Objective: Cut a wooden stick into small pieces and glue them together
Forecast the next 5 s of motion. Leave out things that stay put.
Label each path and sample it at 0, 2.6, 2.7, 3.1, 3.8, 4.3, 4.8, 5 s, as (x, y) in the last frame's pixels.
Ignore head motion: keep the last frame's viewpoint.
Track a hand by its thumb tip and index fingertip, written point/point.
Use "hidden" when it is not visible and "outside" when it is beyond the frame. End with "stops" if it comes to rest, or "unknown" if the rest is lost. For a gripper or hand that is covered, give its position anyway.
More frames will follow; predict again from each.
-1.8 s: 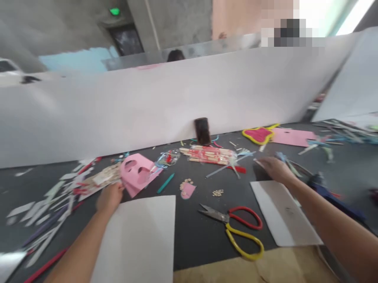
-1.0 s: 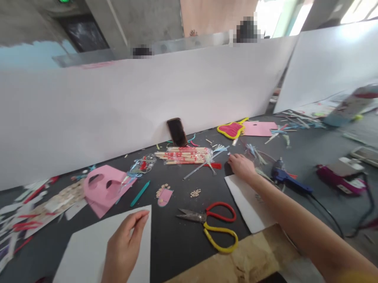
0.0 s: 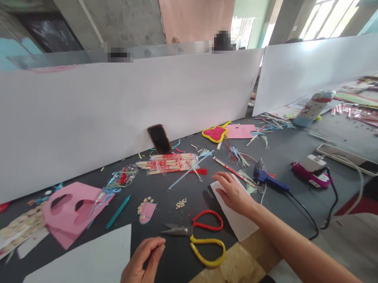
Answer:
scissors with red and yellow handles: (190, 231) (190, 231) (190, 231) (190, 229) (189, 229) (178, 247) (175, 252) (176, 253)
small white foam board with green writing: (237, 208) (263, 217) (259, 217) (248, 217) stops
tiny wooden stick piece: hidden hidden (161, 253) (150, 249) (137, 242) (147, 240) (147, 244) (148, 245)
right hand: (220, 186)/(213, 180) (247, 178)/(248, 181) (235, 187)/(232, 185) (207, 241)/(196, 223) (189, 258)/(186, 221) outside/(177, 243) (180, 278)/(173, 245) (182, 273)/(173, 244)

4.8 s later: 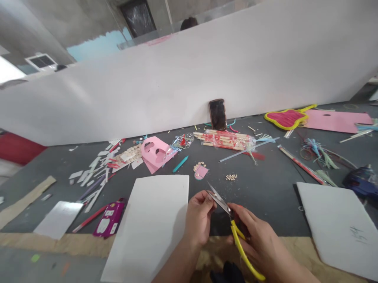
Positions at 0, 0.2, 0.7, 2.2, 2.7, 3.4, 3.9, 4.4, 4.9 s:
tiny wooden stick piece: (210, 195) (210, 196) (211, 196) (212, 200) (216, 201) (213, 201) (207, 197) (214, 196) (216, 198)
right hand: (231, 232)/(227, 207) (233, 231)/(227, 207) (235, 231)/(227, 208) (231, 240)/(227, 210) (234, 230)/(228, 214) (232, 235)/(227, 211) (227, 232)/(223, 206) (230, 227)/(226, 207) (232, 229)/(229, 207)

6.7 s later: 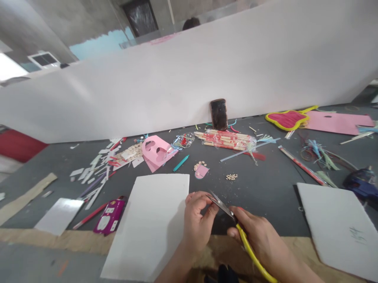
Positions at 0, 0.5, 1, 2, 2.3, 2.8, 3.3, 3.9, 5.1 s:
right hand: (229, 226)/(227, 216) (227, 236)/(225, 208) (228, 227)/(225, 209) (226, 235)/(225, 206) (227, 226)/(227, 218) (229, 233)/(227, 209) (227, 229)/(226, 208) (230, 224)/(243, 223) (232, 223)/(239, 227)

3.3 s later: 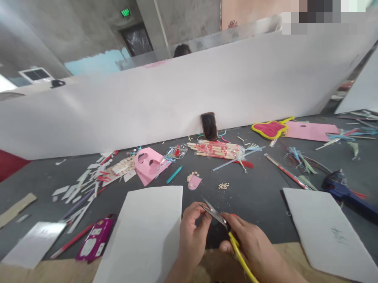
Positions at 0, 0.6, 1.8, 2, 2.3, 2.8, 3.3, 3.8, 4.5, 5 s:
right hand: (219, 240)/(218, 218) (222, 234)/(234, 231) (224, 233)/(231, 236) (224, 237)/(229, 226) (223, 242)/(230, 227) (224, 235)/(229, 231) (224, 241)/(230, 229) (225, 237)/(230, 232) (225, 238)/(229, 234) (228, 242)/(230, 228)

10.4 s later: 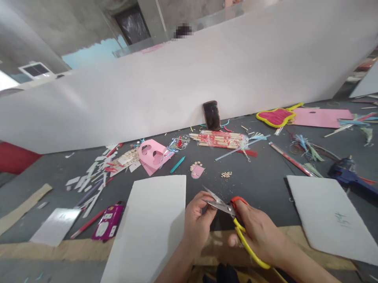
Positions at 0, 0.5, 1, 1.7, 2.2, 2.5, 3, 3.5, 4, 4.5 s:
scissors with red and yellow handles: (232, 211) (232, 214) (230, 211) (232, 212) (230, 209) (233, 202) (230, 205) (237, 197) (225, 176) (223, 179)
tiny wooden stick piece: (209, 204) (210, 203) (209, 201) (209, 203) (209, 201) (213, 192) hidden hidden hidden hidden
left hand: (217, 200)/(218, 209) (217, 203)/(219, 211) (212, 201)/(215, 204) (216, 203)/(217, 210) (216, 199)/(217, 202) (216, 191)/(219, 198) (214, 197)/(212, 187) (218, 195)/(219, 188) (211, 177)/(212, 175) (206, 177)/(206, 177)
right hand: (229, 227)/(234, 216) (228, 223)/(235, 221) (228, 227)/(232, 216) (228, 220)/(238, 222) (228, 220)/(234, 214) (230, 217)/(236, 214) (231, 213)/(237, 237) (231, 211)/(240, 217) (226, 188)/(228, 176) (224, 189)/(227, 176)

